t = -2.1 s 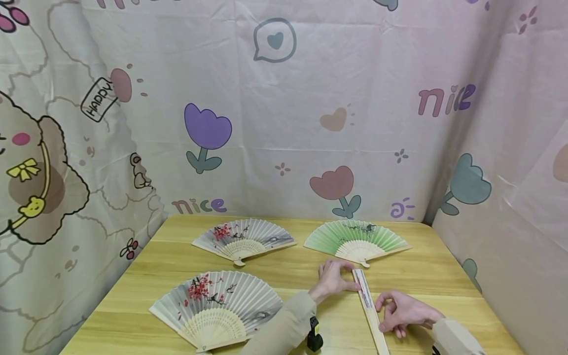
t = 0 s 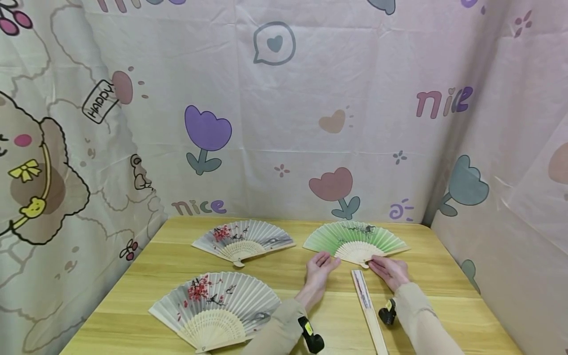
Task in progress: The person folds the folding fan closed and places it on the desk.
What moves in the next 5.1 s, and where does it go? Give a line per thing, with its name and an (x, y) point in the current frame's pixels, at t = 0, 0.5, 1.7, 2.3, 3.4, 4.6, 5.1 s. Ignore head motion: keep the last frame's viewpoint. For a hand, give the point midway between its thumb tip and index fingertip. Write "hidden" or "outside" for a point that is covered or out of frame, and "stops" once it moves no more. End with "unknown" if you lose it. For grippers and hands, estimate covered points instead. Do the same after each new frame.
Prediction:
green folding fan: (356, 242) (355, 242) (348, 239) (345, 237) (341, 234) (328, 241) (327, 243)
left hand: (328, 258) (327, 258) (322, 252) (317, 251) (311, 252) (298, 262) (297, 264)
right hand: (368, 260) (367, 260) (362, 258) (360, 258) (363, 258) (353, 267) (350, 269)

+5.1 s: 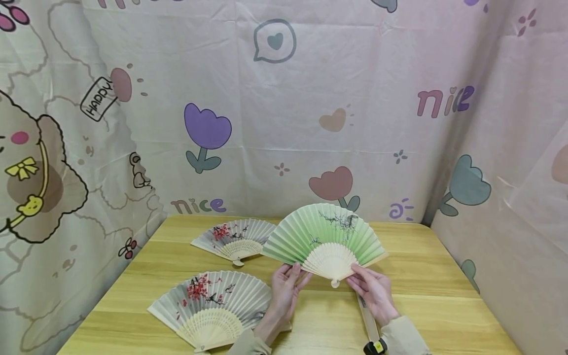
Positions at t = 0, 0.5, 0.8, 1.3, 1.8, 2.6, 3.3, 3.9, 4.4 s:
green folding fan: (327, 243) (326, 244) (327, 245) (327, 247) (326, 248) (327, 249) stops

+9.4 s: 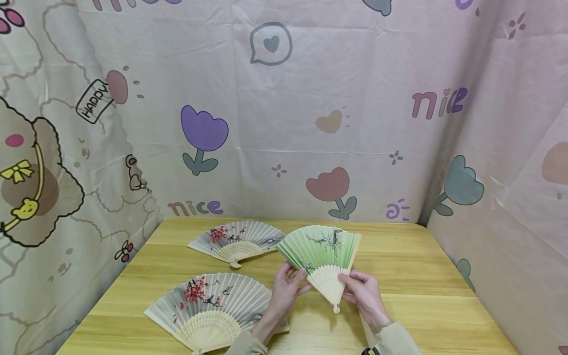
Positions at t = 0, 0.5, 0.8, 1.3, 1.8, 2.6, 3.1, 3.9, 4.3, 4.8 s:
right hand: (335, 280) (332, 278) (332, 278) (333, 278) (332, 283) (326, 289) (325, 290) (323, 291) stops

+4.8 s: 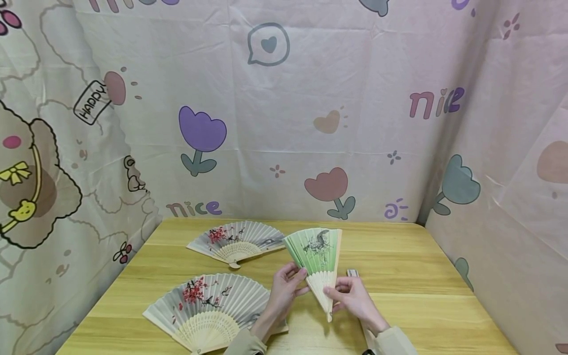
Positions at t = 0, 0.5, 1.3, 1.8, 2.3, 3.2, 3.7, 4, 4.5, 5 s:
green folding fan: (319, 270) (319, 271) (318, 273) (317, 273) (316, 274) (315, 276) (314, 278) (313, 280) (314, 284) (315, 289)
right hand: (319, 294) (319, 295) (318, 299) (317, 298) (316, 300) (315, 307) (315, 309) (315, 312) (319, 322) (319, 326)

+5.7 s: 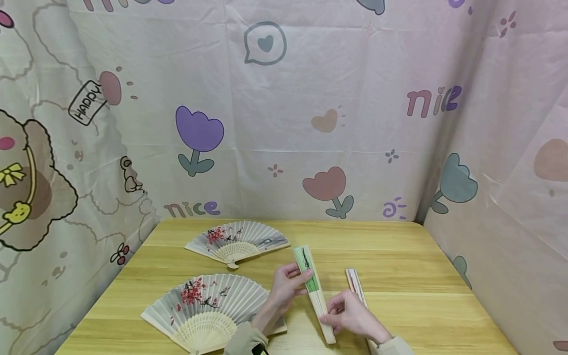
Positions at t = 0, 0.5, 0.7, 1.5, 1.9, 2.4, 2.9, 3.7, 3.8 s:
green folding fan: (314, 291) (323, 292) (328, 293) (337, 298) (336, 301) (336, 303) (336, 305) stops
left hand: (307, 274) (315, 272) (317, 269) (324, 265) (324, 269) (323, 274) stops
right hand: (319, 328) (327, 324) (332, 322) (340, 327) stops

